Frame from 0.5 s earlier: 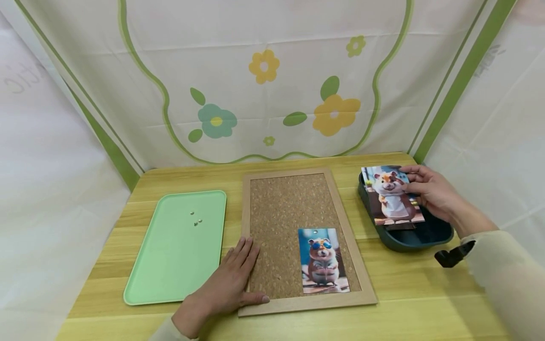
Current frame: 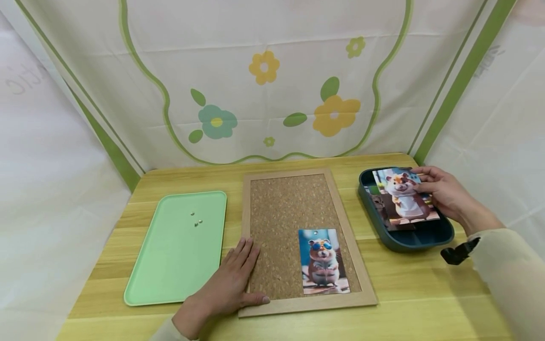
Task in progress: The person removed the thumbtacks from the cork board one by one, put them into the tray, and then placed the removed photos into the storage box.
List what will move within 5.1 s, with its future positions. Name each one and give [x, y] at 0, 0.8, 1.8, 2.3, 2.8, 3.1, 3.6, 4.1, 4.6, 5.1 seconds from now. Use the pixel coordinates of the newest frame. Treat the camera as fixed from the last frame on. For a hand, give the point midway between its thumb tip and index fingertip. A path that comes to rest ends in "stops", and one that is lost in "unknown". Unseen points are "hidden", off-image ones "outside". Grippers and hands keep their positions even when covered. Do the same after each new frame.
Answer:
photo of hamster in white shirt: [404, 196] [393, 203] [390, 205] stops
right hand: [413, 178] [399, 187] [403, 183] [396, 182] [371, 194] [358, 204] [336, 235] [333, 250] [333, 259] [330, 264]

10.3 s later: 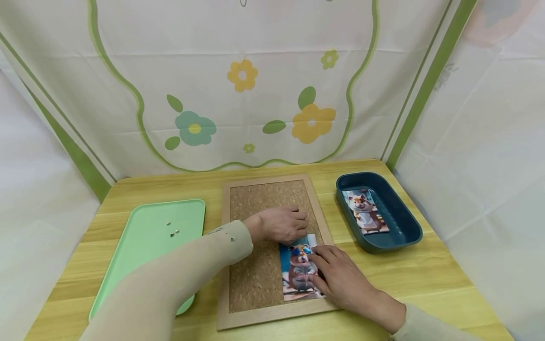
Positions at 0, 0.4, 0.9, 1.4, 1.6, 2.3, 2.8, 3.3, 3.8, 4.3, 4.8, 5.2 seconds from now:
left hand: [300, 236] [301, 236] [302, 234] [300, 235] [299, 235] [293, 234] [284, 231] [270, 230] [255, 228] [236, 229] [227, 231] [213, 232]

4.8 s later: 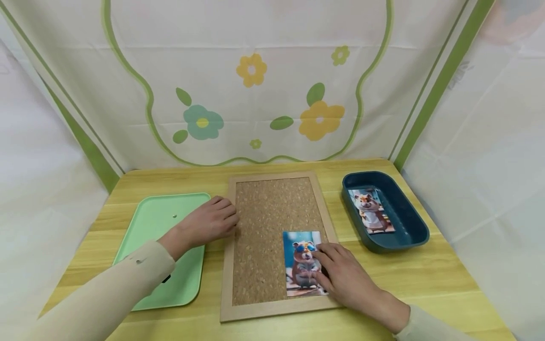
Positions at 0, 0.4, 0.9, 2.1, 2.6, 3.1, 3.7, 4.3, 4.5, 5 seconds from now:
left hand: [232, 226] [218, 227] [190, 228] [159, 234] [164, 231] [210, 230] [281, 249] [291, 270] stops

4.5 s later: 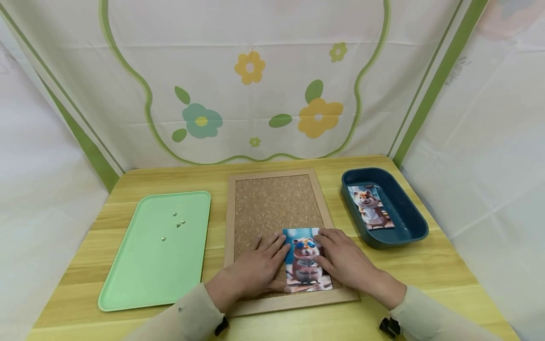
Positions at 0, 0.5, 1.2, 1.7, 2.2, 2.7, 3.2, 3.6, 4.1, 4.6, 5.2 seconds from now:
photo of hamster in blue sunglasses: [307, 260] [307, 260] [307, 260] [307, 259] [307, 257] [307, 258] [307, 259] [306, 258] [309, 257] [323, 247] [354, 224]
right hand: [315, 249] [315, 245] [316, 219] [315, 220] [316, 228] [317, 238] [316, 238] [316, 239] [319, 235] [332, 224] [364, 202]

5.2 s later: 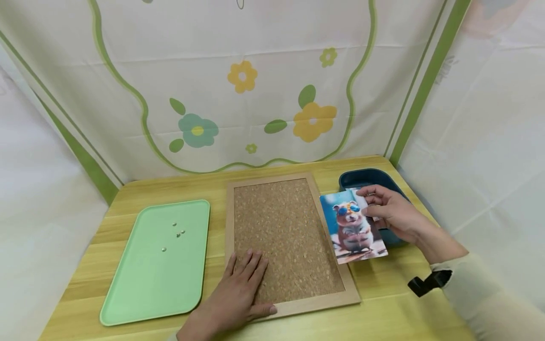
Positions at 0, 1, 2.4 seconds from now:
photo of hamster in blue sunglasses: [353, 225] [373, 204] hidden
right hand: [361, 202] [380, 185] unknown

